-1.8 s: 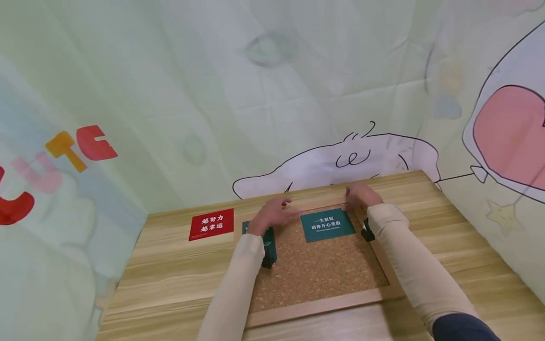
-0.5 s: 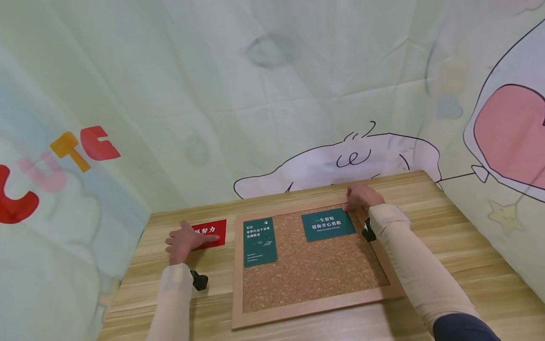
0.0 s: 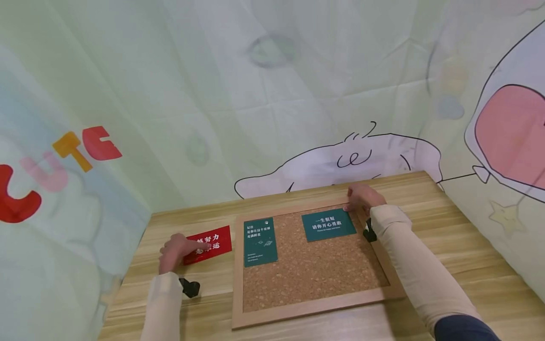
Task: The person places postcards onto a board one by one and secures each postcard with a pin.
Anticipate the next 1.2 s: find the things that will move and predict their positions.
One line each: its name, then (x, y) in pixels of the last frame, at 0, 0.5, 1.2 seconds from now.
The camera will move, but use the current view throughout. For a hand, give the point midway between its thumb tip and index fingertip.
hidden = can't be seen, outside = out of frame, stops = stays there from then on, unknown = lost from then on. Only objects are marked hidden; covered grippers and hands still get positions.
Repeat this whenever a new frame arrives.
red postcard with white text: (207, 244) (200, 248) (238, 236)
left hand: (185, 242) (174, 240) (213, 227)

